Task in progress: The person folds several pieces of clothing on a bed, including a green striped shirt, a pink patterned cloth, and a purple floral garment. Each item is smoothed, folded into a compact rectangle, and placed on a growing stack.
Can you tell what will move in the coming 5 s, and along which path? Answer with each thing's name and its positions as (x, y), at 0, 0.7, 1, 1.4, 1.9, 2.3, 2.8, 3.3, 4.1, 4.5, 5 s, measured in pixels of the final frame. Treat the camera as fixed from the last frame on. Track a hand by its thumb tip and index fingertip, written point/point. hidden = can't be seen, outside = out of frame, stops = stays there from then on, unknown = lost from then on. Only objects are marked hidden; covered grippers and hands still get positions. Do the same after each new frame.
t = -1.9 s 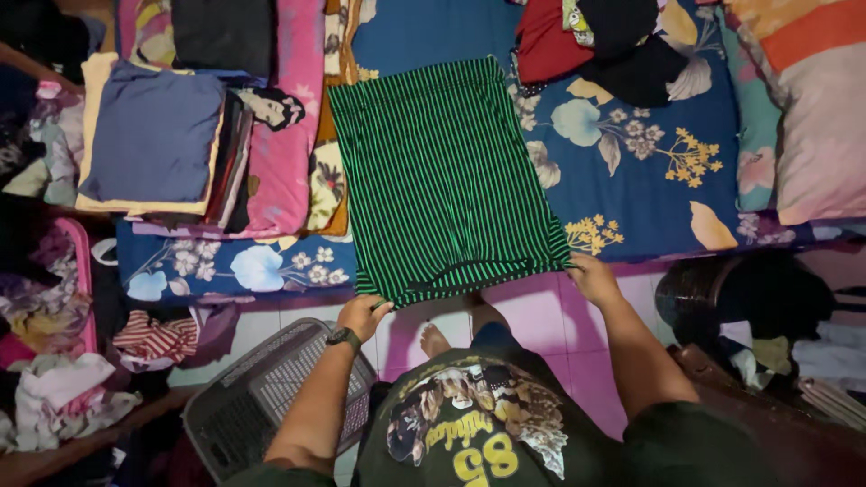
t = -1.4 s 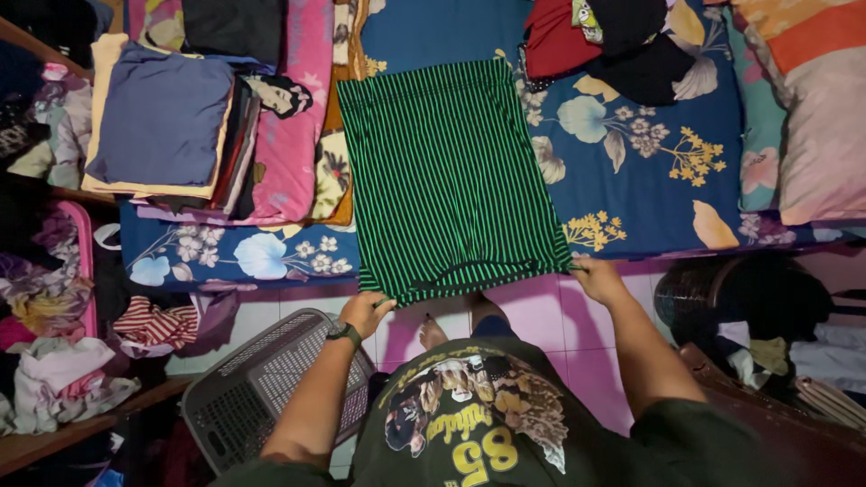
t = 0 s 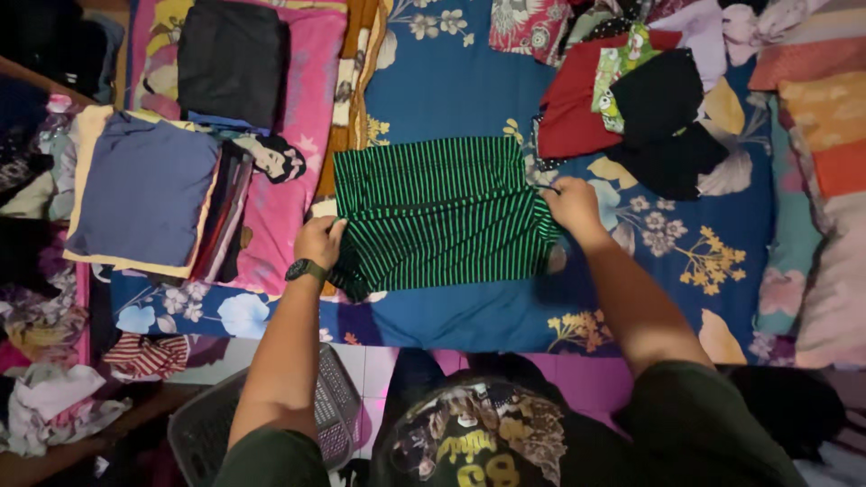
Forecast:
green and black striped shirt: (441, 216) (435, 192) (437, 197) (433, 201) (437, 199) (437, 197) (437, 207) (470, 297) (518, 450) (536, 443) (593, 391)
left hand: (344, 221)/(339, 223) (338, 168)/(322, 157) (350, 193)/(321, 184) (330, 186)/(322, 187) (357, 226)/(323, 215) (364, 257)/(349, 258) (313, 248)/(320, 252) (295, 268)/(274, 266) (307, 393)/(292, 367) (319, 425)/(306, 409) (383, 394)/(373, 377)
right hand: (542, 193)/(552, 194) (518, 140)/(518, 125) (519, 150)/(522, 148) (516, 139)/(517, 134) (527, 191)/(551, 180) (532, 235)/(547, 217) (568, 213)/(572, 215) (677, 215)/(670, 217) (781, 417)/(779, 424) (783, 396)/(782, 399) (819, 357)/(813, 354)

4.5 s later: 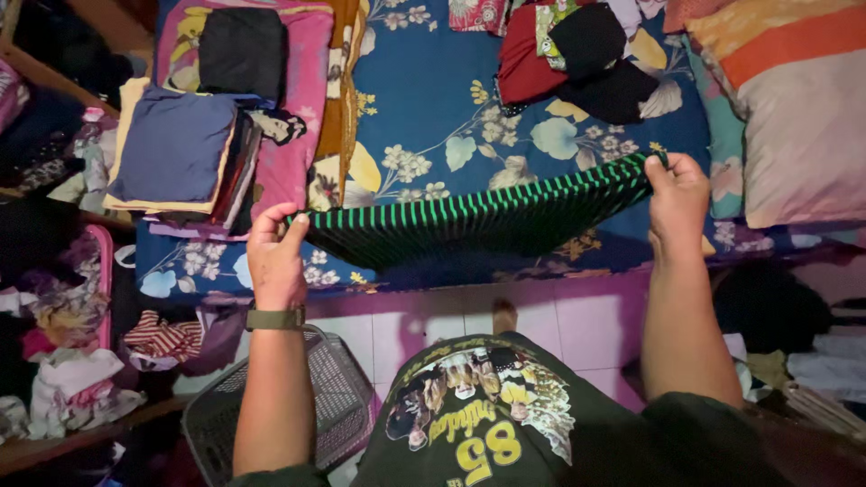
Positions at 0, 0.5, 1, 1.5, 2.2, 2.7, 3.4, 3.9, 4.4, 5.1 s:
green and black striped shirt: (476, 223) (520, 192) (506, 151) (480, 104) (466, 188) (467, 189) (460, 191) (462, 179) (448, 185) (458, 185)
left hand: (304, 221)/(294, 209) (356, 207)/(347, 198) (363, 145)/(359, 140) (352, 149)/(346, 139) (384, 250)/(382, 249) (379, 233)/(373, 233) (365, 188)/(360, 195) (368, 205)/(361, 206) (373, 198)/(355, 200) (398, 188)/(390, 184)
right hand: (652, 160)/(652, 163) (683, 147)/(680, 148) (641, 86)/(639, 87) (619, 118)/(622, 113) (566, 221)/(568, 221) (571, 214)/(576, 209) (551, 169)/(567, 170) (557, 149)/(568, 141) (507, 188)/(511, 170) (528, 197)/(539, 183)

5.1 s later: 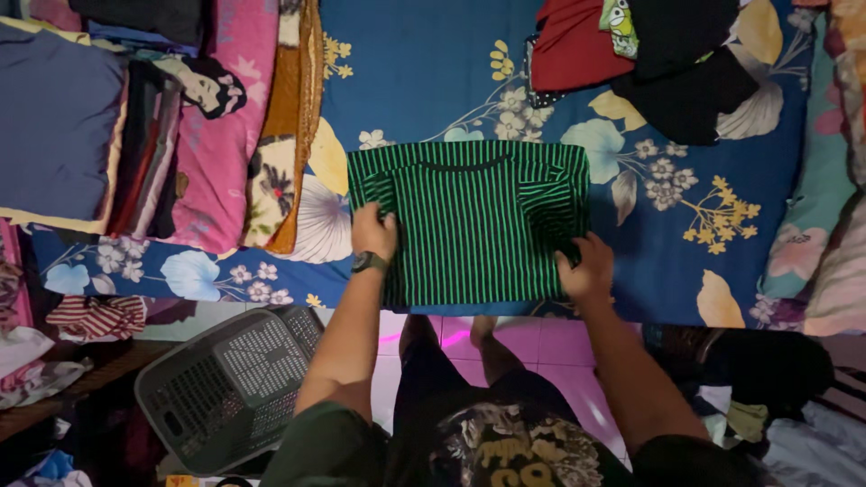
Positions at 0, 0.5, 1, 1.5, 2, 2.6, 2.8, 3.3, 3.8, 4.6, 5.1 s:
green and black striped shirt: (471, 223) (465, 218) (474, 220) (474, 226) (468, 218) (437, 232) (432, 236) (422, 234) (425, 238) (421, 240) (429, 245)
left hand: (390, 215)/(379, 208) (465, 264)/(460, 244) (589, 295)/(568, 239) (586, 297)/(583, 262) (564, 290)/(562, 282) (446, 295)/(433, 304) (400, 297)/(392, 310) (387, 303)/(373, 299) (395, 296)/(385, 298) (389, 308)/(361, 300) (439, 301)/(418, 265)
right hand: (559, 254)/(578, 239) (577, 231)/(593, 232) (573, 235)/(591, 232) (563, 197)/(594, 190) (567, 180)/(577, 168) (448, 176)/(459, 167) (398, 186)/(408, 174) (358, 208)/(367, 177) (454, 288)/(460, 254) (478, 287)/(487, 254) (454, 237)/(453, 200)

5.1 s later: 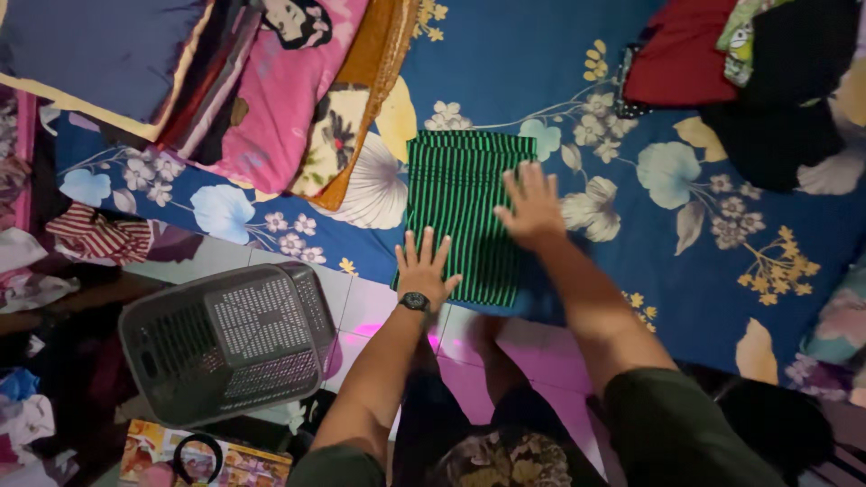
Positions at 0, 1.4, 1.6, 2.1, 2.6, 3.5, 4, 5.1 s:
green and black striped shirt: (464, 216) (469, 218) (472, 217) (470, 216) (472, 222) (479, 189) (476, 182) (484, 213)
left hand: (459, 277)/(446, 235) (457, 284)/(447, 239) (457, 288)/(448, 241) (437, 276)/(450, 244) (425, 289)/(443, 259) (438, 184)/(440, 168) (432, 177)/(396, 157) (444, 243)/(429, 236)
right hand: (493, 213)/(502, 173) (503, 285)/(525, 251) (500, 290)/(535, 259) (504, 291)/(529, 256) (520, 297)/(531, 271) (543, 196)/(542, 196) (532, 191)/(548, 180) (543, 243)/(552, 243)

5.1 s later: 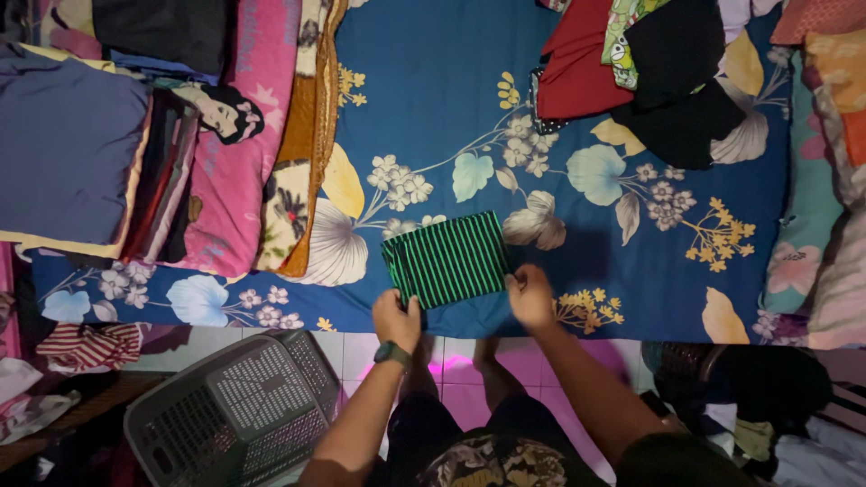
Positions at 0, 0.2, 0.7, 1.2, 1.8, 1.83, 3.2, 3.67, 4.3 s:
green and black striped shirt: (447, 260) (446, 256) (447, 258) (452, 259) (477, 299) (481, 303) (427, 399) (366, 377) (337, 271)
left hand: (416, 296)/(401, 292) (445, 306)/(428, 271) (451, 313)/(410, 263) (448, 332)/(408, 289) (470, 336)/(437, 297) (472, 340)/(443, 301) (382, 469)/(364, 447) (330, 469)/(306, 446) (328, 384)/(301, 360)
right hand: (508, 276)/(516, 274) (477, 285)/(486, 254) (482, 279)/(510, 250) (488, 265)/(481, 279) (463, 306)/(464, 309) (469, 312)/(469, 313) (455, 358)/(453, 355) (402, 316)/(396, 302) (385, 197)/(349, 196)

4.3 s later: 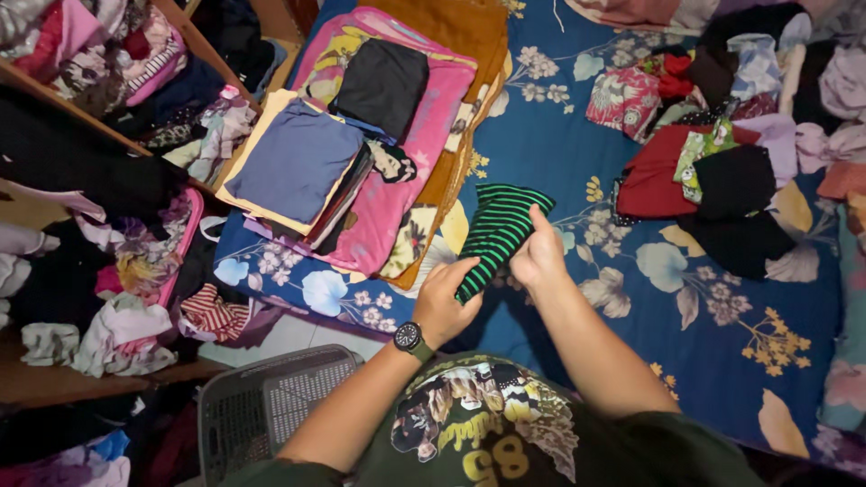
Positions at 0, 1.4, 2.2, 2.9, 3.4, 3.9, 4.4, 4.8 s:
green and black striped shirt: (498, 233) (370, 7) (383, 56) (381, 72) stops
left hand: (478, 291)/(476, 260) (366, 70)/(364, 35) (386, 100)/(374, 78) (411, 151)/(405, 122) (440, 201)/(441, 183) (502, 223)/(498, 199) (530, 220)/(522, 197) (535, 185)/(524, 164)
right hand: (534, 205)/(508, 203) (417, 8)/(397, 8) (385, 106)/(395, 78) (414, 161)/(422, 145) (431, 201)/(433, 179) (502, 236)/(516, 217) (549, 245)/(562, 227) (569, 210)/(585, 196)

